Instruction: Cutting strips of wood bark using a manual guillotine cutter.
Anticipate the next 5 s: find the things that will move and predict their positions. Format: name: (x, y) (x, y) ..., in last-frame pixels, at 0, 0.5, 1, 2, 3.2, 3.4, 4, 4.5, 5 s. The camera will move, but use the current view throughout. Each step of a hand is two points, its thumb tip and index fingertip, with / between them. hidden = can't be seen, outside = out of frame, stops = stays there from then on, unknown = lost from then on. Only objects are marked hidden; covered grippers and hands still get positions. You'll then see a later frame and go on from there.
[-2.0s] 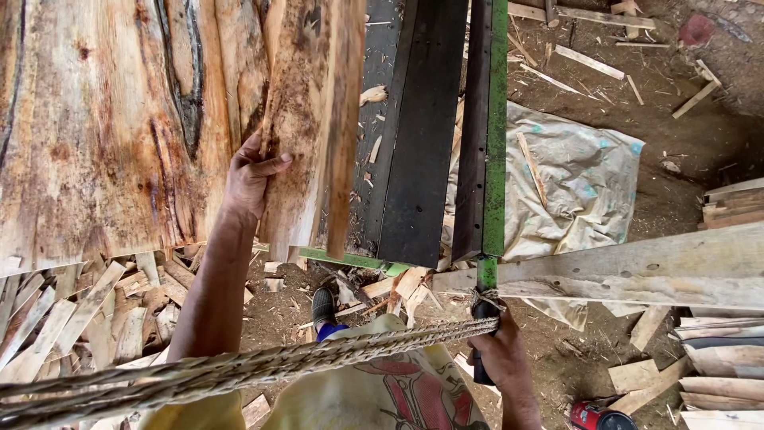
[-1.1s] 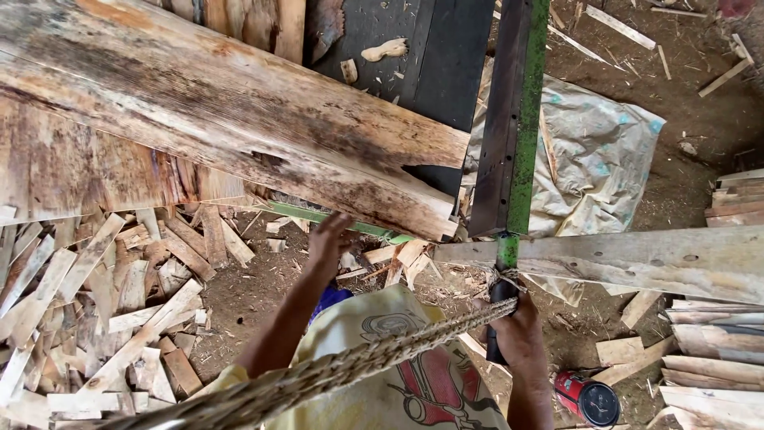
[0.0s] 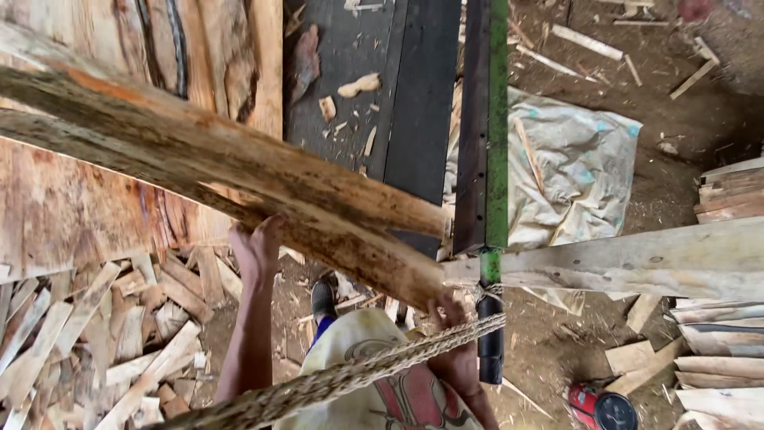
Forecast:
narrow mottled wood sheet: (221, 161) (253, 87) (398, 124) (385, 91) (388, 76) (393, 81) (396, 90) (394, 93) (364, 124)
green guillotine blade arm with black handle: (487, 143) (487, 143) (487, 143) (459, 120) (451, 129) (466, 123) (460, 139) (479, 139) (469, 118)
left hand: (273, 216)/(279, 219) (325, 157)/(314, 190) (353, 226)/(317, 194) (348, 204)/(344, 204) (354, 171)/(349, 162) (353, 172)/(350, 168) (360, 182)/(353, 180) (350, 182)/(346, 179) (313, 235)/(314, 231)
right hand: (418, 328)/(442, 299) (416, 336)/(414, 326) (416, 319)/(415, 297) (450, 311)/(463, 294) (438, 305)/(458, 272) (453, 296)/(462, 282) (442, 302)/(447, 287) (467, 308)/(482, 288) (447, 272)/(451, 256)

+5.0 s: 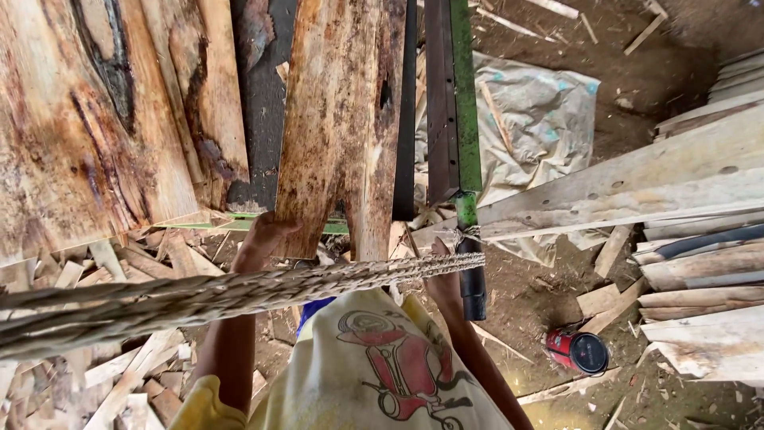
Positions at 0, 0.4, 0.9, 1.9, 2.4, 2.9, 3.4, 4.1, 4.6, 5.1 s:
narrow mottled wood sheet: (344, 113) (291, 115) (267, 121) (207, 200) (204, 130) (233, 130) (232, 126) (217, 119) (189, 118) (203, 140)
green guillotine blade arm with black handle: (454, 107) (454, 107) (454, 107) (435, 110) (451, 110) (438, 121) (428, 130) (416, 136) (415, 111) (405, 125)
left hand: (299, 226)/(299, 223) (275, 259)/(283, 258) (251, 251)/(265, 238) (138, 283)/(142, 274) (4, 217)/outside (102, 149)/(100, 141) (106, 146)/(107, 138) (117, 137)/(123, 132) (111, 142)/(117, 138) (109, 153)/(114, 151)
right hand: (433, 255)/(435, 240) (435, 257)/(434, 249) (475, 268)/(454, 262) (440, 289)/(438, 268) (440, 288)/(449, 262) (443, 287)/(440, 282) (437, 291)/(443, 265) (399, 287)/(414, 264) (424, 282)/(444, 262) (408, 284)/(423, 255)

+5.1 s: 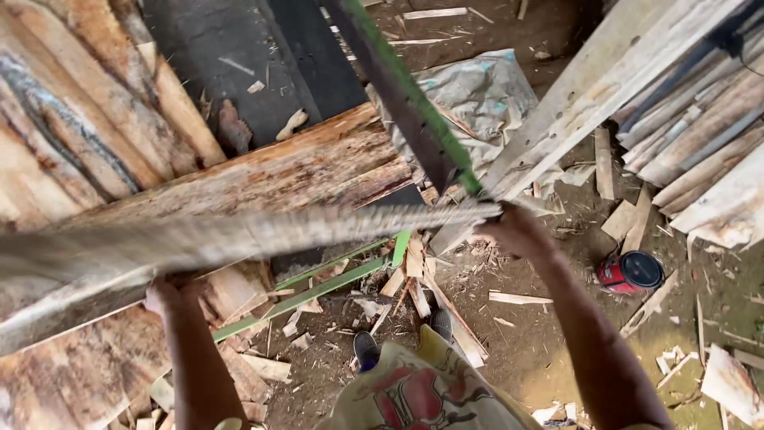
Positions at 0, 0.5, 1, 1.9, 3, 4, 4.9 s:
narrow mottled wood sheet: (221, 221) (242, 249) (225, 269) (204, 331) outside hidden hidden
green guillotine blade arm with black handle: (406, 102) (410, 72) (378, 53) (365, 46) stops
wide wood sheet with long knot hole: (42, 185) (42, 185) (42, 185) (42, 185) (42, 185) (77, 237) (41, 243)
left hand: (162, 262)/(164, 258) (154, 318)/(141, 344) (307, 292)/(305, 289) outside outside (120, 382)/(134, 368) (58, 390)/(71, 380)
right hand: (476, 230)/(474, 202) (503, 216)/(504, 218) (503, 194)/(486, 195) (367, 340)/(358, 334) outside (317, 331)/(318, 323) (253, 271)/(253, 271)

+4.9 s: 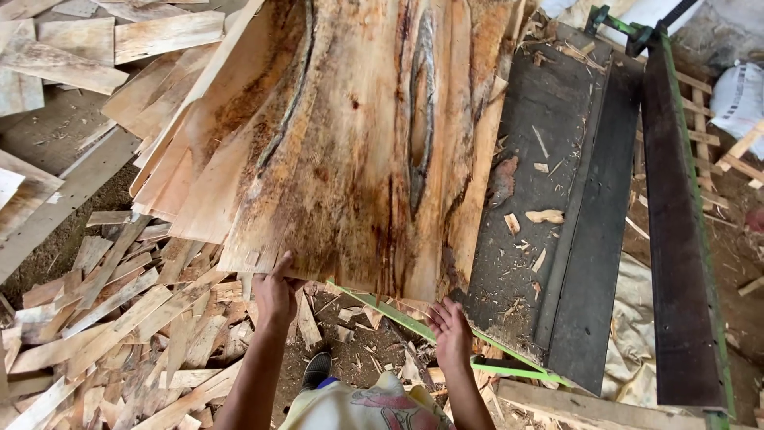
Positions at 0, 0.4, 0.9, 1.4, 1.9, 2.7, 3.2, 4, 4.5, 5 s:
wide wood sheet with long knot hole: (352, 143) (348, 165) (345, 187) (362, 196) (488, 197) (495, 257) (492, 238) (472, 293) (489, 295) (550, 304)
thin dark bark strip: hidden hidden hidden hidden hidden (573, 264) (585, 252) (560, 284) (582, 298) (562, 420)
left hand: (290, 256)/(296, 255) (269, 303)/(279, 298) (204, 317)/(211, 308) (263, 310)/(257, 317) (384, 315)/(391, 319) (381, 347)/(405, 354) (427, 381)/(438, 389) (364, 412)/(372, 397) (368, 411)/(373, 394) (457, 427)/(465, 420)
right hand: (458, 306)/(445, 299) (433, 322)/(440, 310) (442, 347)/(437, 334) (444, 329)/(469, 316) (612, 354)/(605, 339) (444, 340)/(455, 317) (522, 386)/(519, 388) (530, 344)/(521, 336) (580, 395)/(577, 404) unknown

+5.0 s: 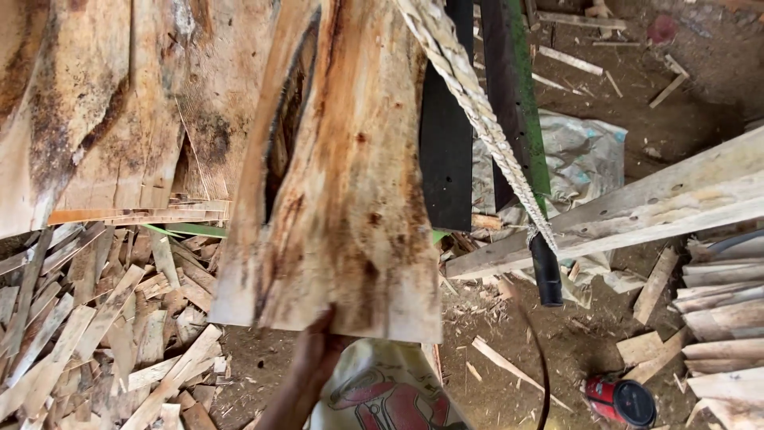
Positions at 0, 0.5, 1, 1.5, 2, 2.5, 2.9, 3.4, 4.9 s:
wide wood sheet with long knot hole: (340, 161) (339, 161) (339, 153) (342, 155) (342, 159) (352, 176) (359, 182) (367, 170) (365, 134)
thin dark bark strip: (453, 270) (478, 366) (619, 211) (603, 121) hidden hidden hidden hidden hidden
grey-black bark sliver: hidden hidden hidden hidden hidden hidden (306, 133) (312, 143) (172, 25)
left hand: (325, 308)/(340, 300) (327, 315)/(338, 317) (206, 320)/(220, 316) (255, 277)/(258, 268) (232, 236)/(257, 235) (273, 244)/(271, 251) (273, 232)/(280, 213) (298, 219)/(297, 197) (178, 117)/(181, 107)

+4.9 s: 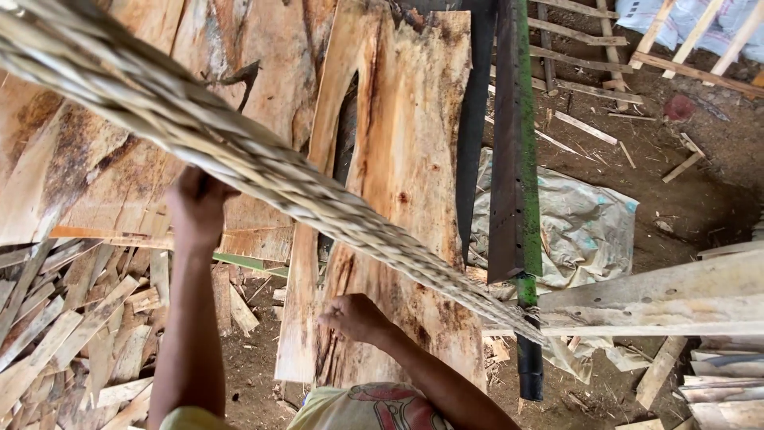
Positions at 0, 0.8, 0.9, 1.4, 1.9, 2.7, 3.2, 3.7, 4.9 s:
wide wood sheet with long knot hole: (394, 209) (418, 227) (417, 219) (409, 215) (417, 222) (410, 226) (415, 218) (414, 217) (405, 258)
grey-black bark sliver: (229, 86) (737, 193) (684, 250) hidden hidden hidden hidden hidden hidden
left hand: (218, 172)/(223, 163) (488, 170)/(474, 131) (361, 245)/(345, 226) (298, 340)/(295, 338) (299, 346)/(300, 342) (318, 354)/(318, 353) (314, 327)/(318, 328) (317, 334)/(321, 313) (317, 271)/(328, 265)
right hand: (323, 318)/(334, 323) (426, 382)/(420, 376) (452, 380)/(449, 375) (469, 372)/(482, 365) (476, 392)/(469, 386) (469, 383)/(468, 378) (470, 373)/(467, 373) (498, 368)/(488, 363) (532, 373)/(538, 351)

